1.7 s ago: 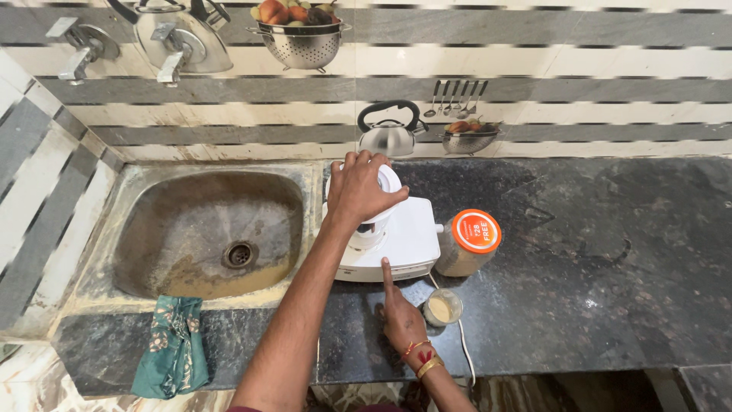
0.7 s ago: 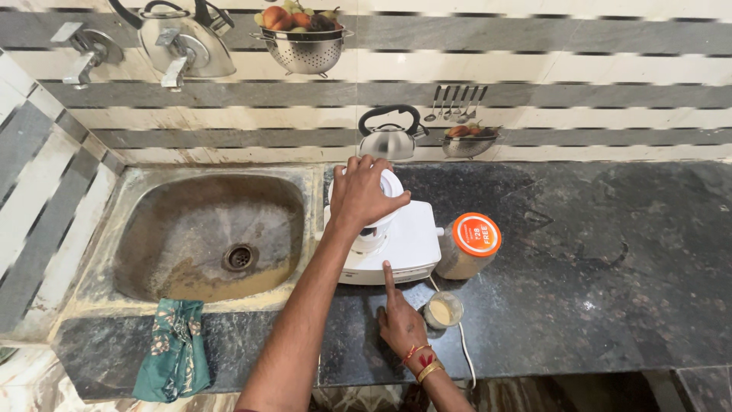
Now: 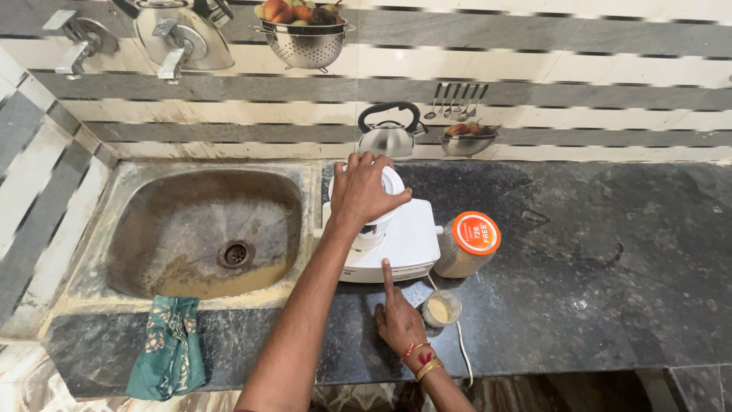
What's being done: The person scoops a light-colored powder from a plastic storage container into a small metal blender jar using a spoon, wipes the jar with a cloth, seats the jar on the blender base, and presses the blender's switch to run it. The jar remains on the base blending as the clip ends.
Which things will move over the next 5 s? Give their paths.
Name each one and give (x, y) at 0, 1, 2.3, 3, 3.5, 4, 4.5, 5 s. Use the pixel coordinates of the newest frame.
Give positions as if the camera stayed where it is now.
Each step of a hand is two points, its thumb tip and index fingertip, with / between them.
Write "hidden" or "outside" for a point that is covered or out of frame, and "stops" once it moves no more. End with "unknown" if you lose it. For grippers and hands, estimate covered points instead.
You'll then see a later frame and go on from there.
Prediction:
right hand: (383, 312)/(390, 260) (385, 333)/(403, 283) (378, 312)/(384, 286) (380, 323)/(379, 283) stops

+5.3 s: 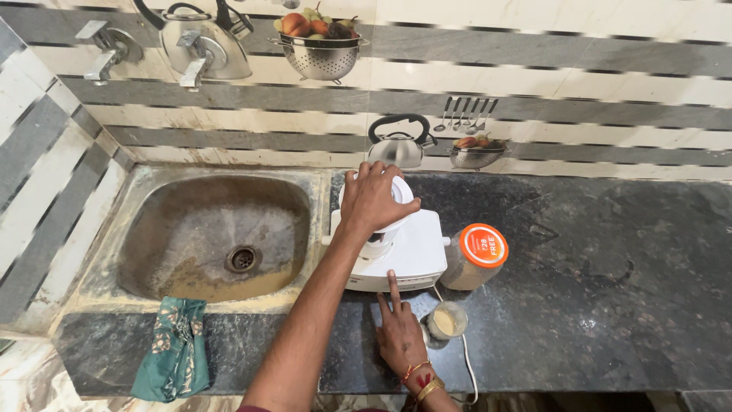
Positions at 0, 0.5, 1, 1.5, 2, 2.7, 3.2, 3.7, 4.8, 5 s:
right hand: (381, 333)/(383, 293) (386, 349)/(389, 311) (384, 336)/(392, 302) (378, 325)/(381, 297) (382, 331)/(383, 292) (384, 330)/(384, 293) (383, 338)/(383, 299) (400, 321)/(412, 292) (379, 330)/(387, 286) (380, 333)/(384, 291)

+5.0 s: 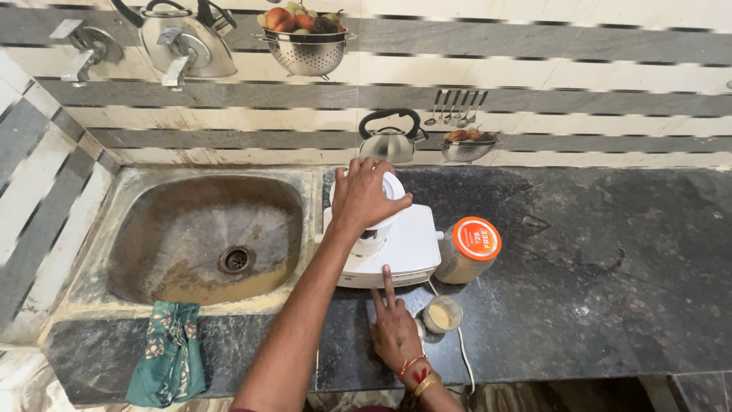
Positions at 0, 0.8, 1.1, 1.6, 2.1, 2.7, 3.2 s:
right hand: (376, 329)/(378, 287) (378, 329)/(380, 290) (379, 329)/(380, 290) (378, 329)/(380, 290) (380, 331)/(381, 291) (393, 322)/(401, 286) (387, 329)/(396, 299)

